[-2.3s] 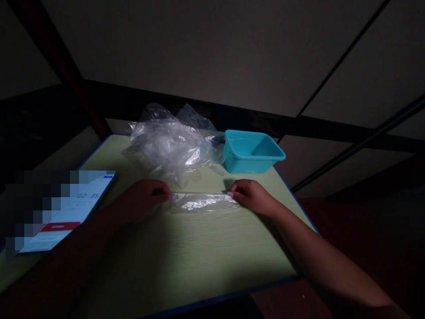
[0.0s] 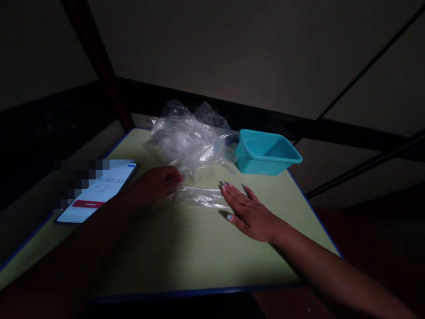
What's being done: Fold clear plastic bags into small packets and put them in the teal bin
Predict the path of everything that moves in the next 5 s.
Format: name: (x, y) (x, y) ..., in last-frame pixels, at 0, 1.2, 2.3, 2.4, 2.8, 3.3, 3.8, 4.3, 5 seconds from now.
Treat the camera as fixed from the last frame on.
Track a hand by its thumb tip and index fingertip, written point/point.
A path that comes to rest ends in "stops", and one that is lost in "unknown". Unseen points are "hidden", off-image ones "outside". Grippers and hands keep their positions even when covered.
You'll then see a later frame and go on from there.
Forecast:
left hand: (183, 179)/(176, 186) (172, 181)/(166, 185) (233, 243)/(229, 201) (231, 243)/(226, 201) (204, 209)/(200, 192) (180, 207)/(175, 202) (161, 198)/(162, 195) (179, 173)/(174, 168) (239, 230)/(226, 195)

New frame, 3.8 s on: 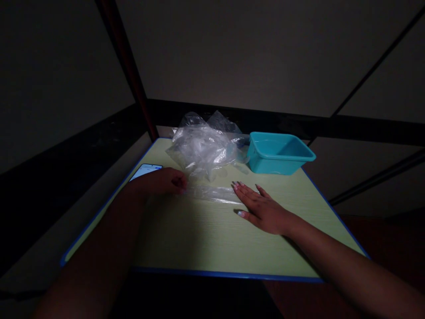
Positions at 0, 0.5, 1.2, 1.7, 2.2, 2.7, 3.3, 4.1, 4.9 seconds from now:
folded clear plastic bag: (214, 194) (215, 194) (213, 194) (215, 195) (214, 194) (215, 195) (222, 196) stops
left hand: (182, 193)/(183, 190) (197, 171)/(193, 168) (253, 224)/(239, 192) (203, 217)/(204, 194) (179, 214)/(190, 203) (184, 208)/(190, 190) (217, 202)/(216, 188) (195, 187)/(193, 186) (198, 188)/(196, 188)

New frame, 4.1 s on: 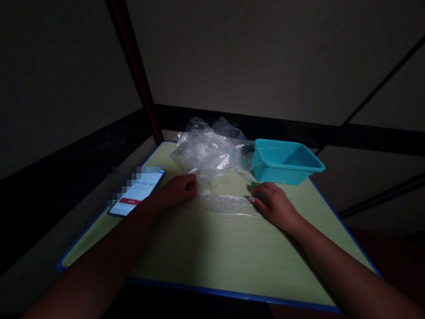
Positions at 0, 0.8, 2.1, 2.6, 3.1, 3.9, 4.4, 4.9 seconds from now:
left hand: (197, 194)/(195, 192) (199, 194)/(197, 194) (199, 188)/(195, 191) (198, 184)/(194, 185) (257, 241)/(245, 205) (200, 210)/(198, 191) (225, 213)/(217, 191) (272, 216)/(264, 196)
right hand: (251, 199)/(249, 192) (251, 201)/(253, 203) (238, 230)/(230, 203) (238, 232)/(229, 205) (241, 225)/(230, 201) (237, 225)/(230, 199) (240, 226)/(233, 200) (235, 217)/(227, 194)

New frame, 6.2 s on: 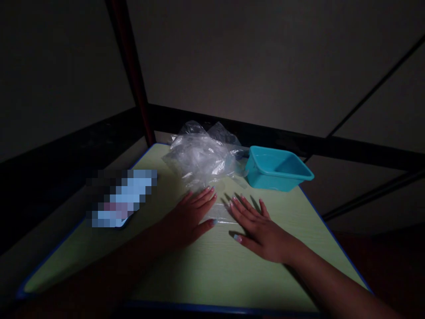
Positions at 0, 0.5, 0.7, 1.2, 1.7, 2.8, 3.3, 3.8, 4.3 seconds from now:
left hand: (214, 220)/(217, 197) (191, 179)/(195, 194) (184, 171)/(194, 189) (185, 174)/(210, 188) (172, 169)/(198, 177) (222, 226)/(221, 191) (233, 243)/(226, 210) (214, 234)/(210, 205) (204, 221)/(199, 195)
right hand: (237, 235)/(230, 204) (266, 198)/(263, 184) (267, 194)/(263, 186) (263, 192)/(247, 184) (282, 191)/(263, 177) (253, 220)/(251, 191) (231, 243)/(225, 212) unknown

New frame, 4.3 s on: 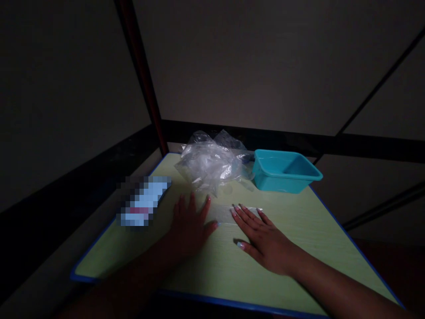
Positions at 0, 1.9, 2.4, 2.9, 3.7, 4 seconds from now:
folded clear plastic bag: (222, 214) (231, 213) (231, 213) (231, 214) (233, 214) (234, 213)
left hand: (214, 222)/(208, 198) (143, 180)/(129, 160) unknown
right hand: (238, 243)/(231, 214) (292, 203)/(371, 199) (305, 217)/(331, 189) (251, 214)/(259, 207) (253, 218)/(262, 218) (256, 218)/(264, 220)

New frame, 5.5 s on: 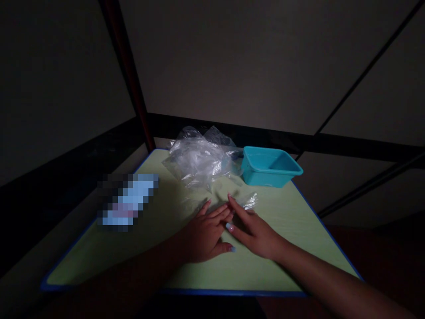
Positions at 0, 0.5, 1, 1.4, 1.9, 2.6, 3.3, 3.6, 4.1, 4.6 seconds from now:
folded clear plastic bag: (220, 207) (223, 209) (223, 209) (226, 207) (237, 207) (245, 207) (220, 215) stops
left hand: (235, 250)/(237, 214) (233, 251)/(240, 219) (230, 251)/(238, 222) (230, 246)/(236, 224) (226, 236)/(232, 213) (234, 248)/(240, 223) (216, 193)/(217, 200) (224, 210)/(216, 199) (223, 209)/(214, 201) (218, 202)/(213, 199)
right hand: (229, 227)/(228, 193) (231, 225)/(227, 198) (230, 223)/(228, 197) (236, 220)/(232, 200) (256, 210)/(244, 201) (261, 213)/(252, 190) (222, 236)/(219, 207) (220, 240)/(216, 212) (223, 242)/(217, 222) (237, 248)/(226, 224)

